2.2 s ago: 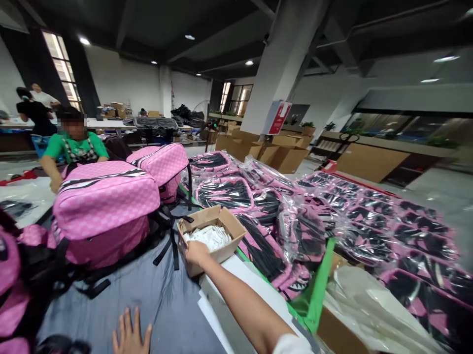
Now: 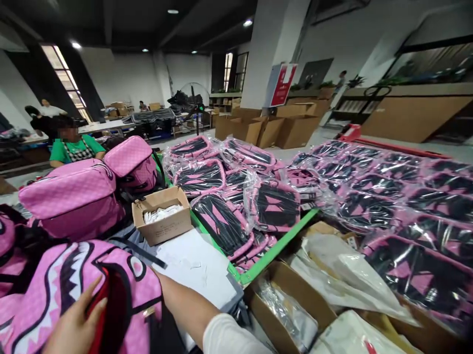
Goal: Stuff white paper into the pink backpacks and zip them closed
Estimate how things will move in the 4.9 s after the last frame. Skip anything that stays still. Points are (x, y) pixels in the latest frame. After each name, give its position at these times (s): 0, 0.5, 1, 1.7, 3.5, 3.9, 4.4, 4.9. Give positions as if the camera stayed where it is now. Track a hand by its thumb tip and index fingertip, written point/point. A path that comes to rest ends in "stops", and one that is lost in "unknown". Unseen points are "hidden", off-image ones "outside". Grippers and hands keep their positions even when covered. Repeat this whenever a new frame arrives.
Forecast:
pink shark backpack with red lining: hidden (95, 316) (104, 347) (100, 340) (91, 353) outside (105, 348) outside

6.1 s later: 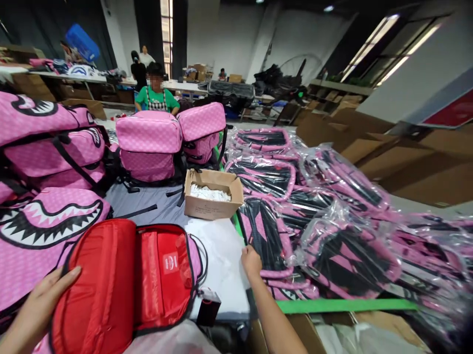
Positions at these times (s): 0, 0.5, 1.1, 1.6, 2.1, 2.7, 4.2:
pink shark backpack with red lining: hidden (133, 280) (131, 273) (133, 274) (124, 287) (93, 296) (107, 278)
white paper sheet: (220, 261) (219, 260) (217, 254) (217, 259) (202, 258) (148, 272) (167, 259)
right hand: (244, 248)/(243, 251) (238, 252)/(232, 248) (233, 243)/(227, 241) (223, 236)/(217, 232) (214, 228)/(208, 227) (150, 256)/(150, 261) (165, 272)/(162, 247)

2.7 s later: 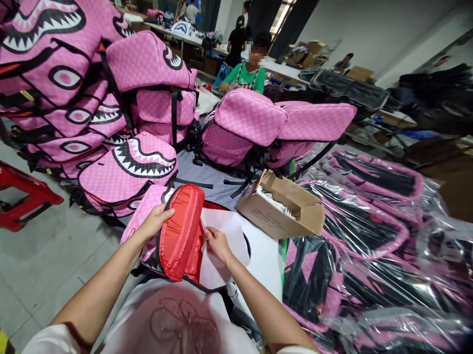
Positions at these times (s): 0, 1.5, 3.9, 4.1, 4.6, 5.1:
pink shark backpack with red lining: (179, 236) (187, 228) (185, 233) (188, 233) (182, 234) (178, 240)
white paper sheet: (224, 246) (220, 243) (215, 244) (213, 241) (216, 247) (215, 254)
left hand: (179, 210)/(180, 209) (176, 206)/(178, 206) (165, 206)/(164, 203) (162, 205)/(160, 189) (205, 229)/(202, 225) (213, 256)/(216, 239)
right hand: (208, 228)/(203, 231) (204, 244)/(208, 224) (196, 253)/(195, 234) (195, 251)/(195, 234) (236, 242)/(232, 240) (229, 262)/(227, 258)

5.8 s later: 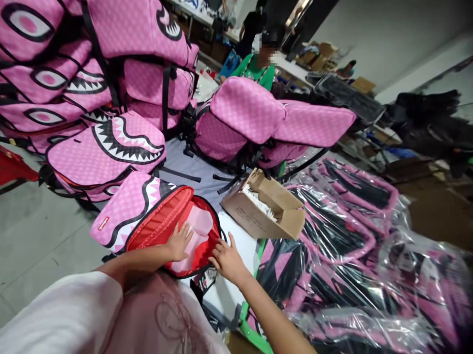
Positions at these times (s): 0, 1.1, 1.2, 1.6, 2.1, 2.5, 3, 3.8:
pink shark backpack with red lining: (159, 224) (163, 221) (161, 220) (163, 222) (164, 227) (175, 235) (171, 235) (170, 229)
white paper sheet: (192, 236) (193, 247) (192, 247) (194, 236) (196, 231) (194, 247) (194, 247) hidden
left hand: (189, 254)/(194, 232) (206, 235)/(210, 225) (207, 235)/(211, 226) (196, 258)/(207, 239) (206, 256)/(213, 245) (163, 209)/(160, 209) (151, 198)/(154, 202) (153, 252)/(155, 226)
right hand: (210, 259)/(213, 259) (211, 262)/(213, 262) (211, 262)/(212, 261) (211, 261)/(211, 259) (209, 258)/(208, 252) (199, 251)/(197, 242) (207, 263)/(204, 257) (169, 261)/(176, 262)

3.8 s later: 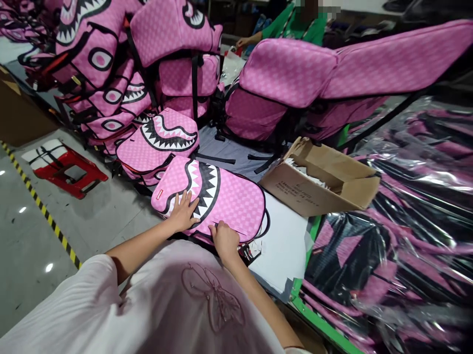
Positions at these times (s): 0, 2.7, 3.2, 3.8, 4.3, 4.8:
pink shark backpack with red lining: (211, 202) hidden hidden (212, 192) (170, 183) (193, 186)

